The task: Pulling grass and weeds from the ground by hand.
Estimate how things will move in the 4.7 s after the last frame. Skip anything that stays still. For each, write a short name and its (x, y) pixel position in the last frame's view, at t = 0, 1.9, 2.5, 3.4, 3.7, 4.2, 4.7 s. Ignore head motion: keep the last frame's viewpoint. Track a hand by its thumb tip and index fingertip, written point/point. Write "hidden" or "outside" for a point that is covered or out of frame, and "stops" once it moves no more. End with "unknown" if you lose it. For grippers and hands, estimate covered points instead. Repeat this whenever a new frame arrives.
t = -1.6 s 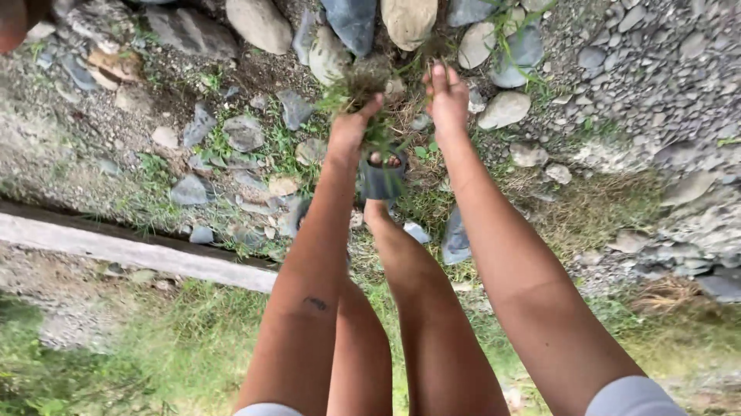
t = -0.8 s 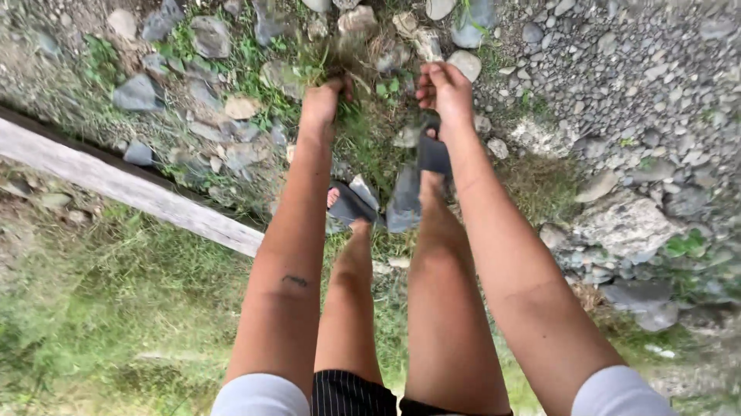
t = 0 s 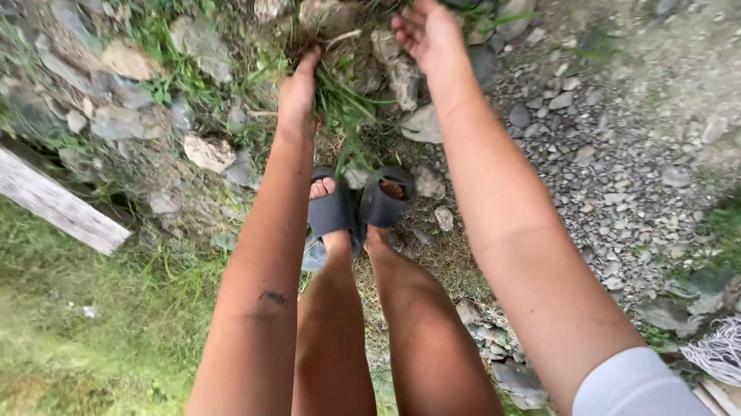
bunch of grass with soil-covered roots: (315, 67) (399, 44) (398, 52) (397, 45) (403, 41) stops
left hand: (315, 51)/(318, 58) (420, 47)/(423, 57) (409, 45)/(409, 49) (413, 44)/(414, 52) (422, 37)/(422, 45) stops

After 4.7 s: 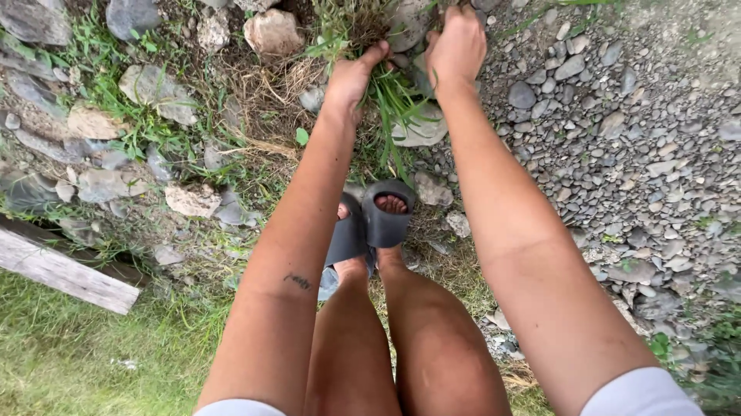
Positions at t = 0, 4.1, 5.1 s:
bunch of grass with soil-covered roots: (366, 49) (283, 79) (282, 78)
left hand: (385, 43)/(390, 53) (273, 60)/(283, 63) (280, 58)/(299, 65)

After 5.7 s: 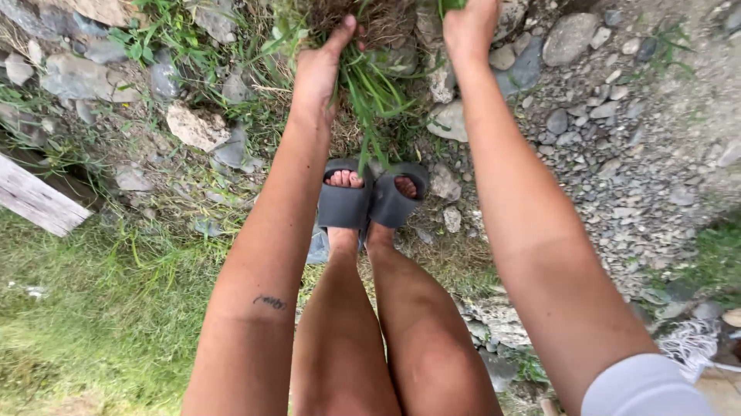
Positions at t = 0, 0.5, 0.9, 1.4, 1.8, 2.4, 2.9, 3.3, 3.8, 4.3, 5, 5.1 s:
bunch of grass with soil-covered roots: (347, 44) (413, 219) hidden hidden hidden hidden hidden hidden hidden hidden hidden hidden
left hand: (351, 23)/(359, 31) (443, 224)/(384, 171) unknown
right hand: (458, 18)/outside (531, 229)/(523, 208) unknown

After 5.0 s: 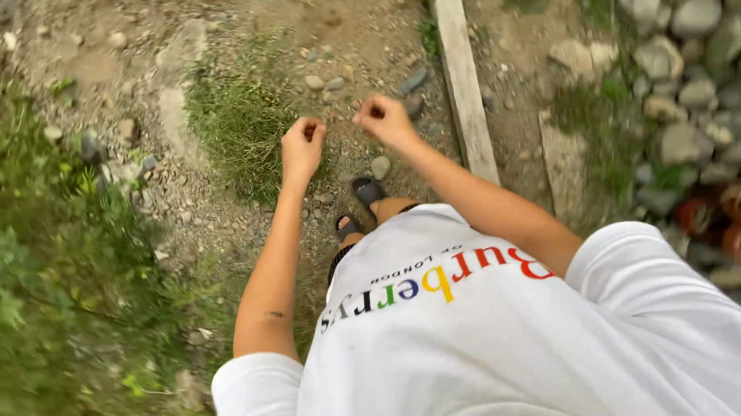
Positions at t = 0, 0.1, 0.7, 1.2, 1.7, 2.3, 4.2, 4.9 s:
bunch of small leafy weeds: hidden hidden hidden hidden hidden outside (492, 21) (496, 30)
left hand: (320, 129)/(317, 128) (344, 117)/(340, 116) (454, 19)/(450, 26) outside outside outside outside outside
right hand: (356, 124)/(367, 122) (381, 114)/(388, 113) (527, 63)/(517, 65) outside outside outside (502, 22)/(499, 27) (499, 27)/(491, 35)

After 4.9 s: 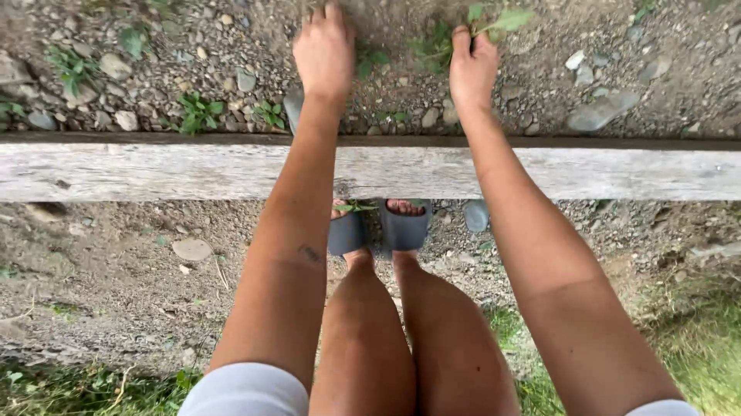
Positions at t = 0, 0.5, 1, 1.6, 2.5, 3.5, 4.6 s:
bunch of small leafy weeds: (465, 35) (455, 41) (388, 91) (285, 88) (288, 95) (276, 79) (270, 66)
left hand: (347, 23)/(341, 28) (382, 44)/(374, 24) (257, 103)/(256, 94) (215, 99)/(211, 78) (202, 97)/(189, 90) (242, 109)/(232, 105) unknown
right hand: (462, 23)/(462, 44) (457, 31)/(451, 49) (376, 84)/(389, 98) (287, 108)/(278, 87) (289, 108)/(300, 94) (259, 82)/(268, 80) (252, 73)/(259, 78)

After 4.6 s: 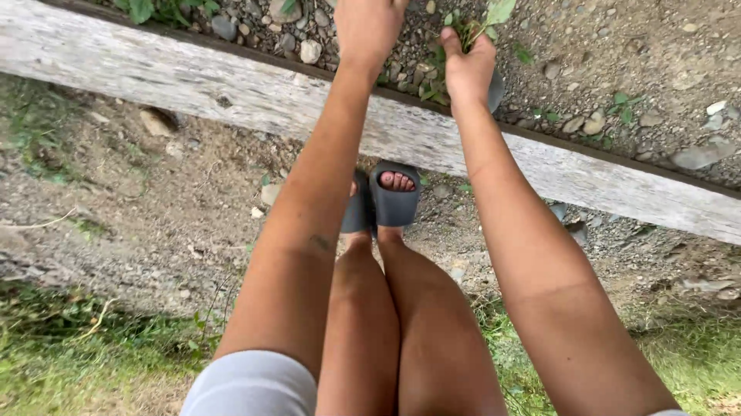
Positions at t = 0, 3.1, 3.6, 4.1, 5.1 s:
bunch of small leafy weeds: (470, 30) hidden hidden (316, 371) outside

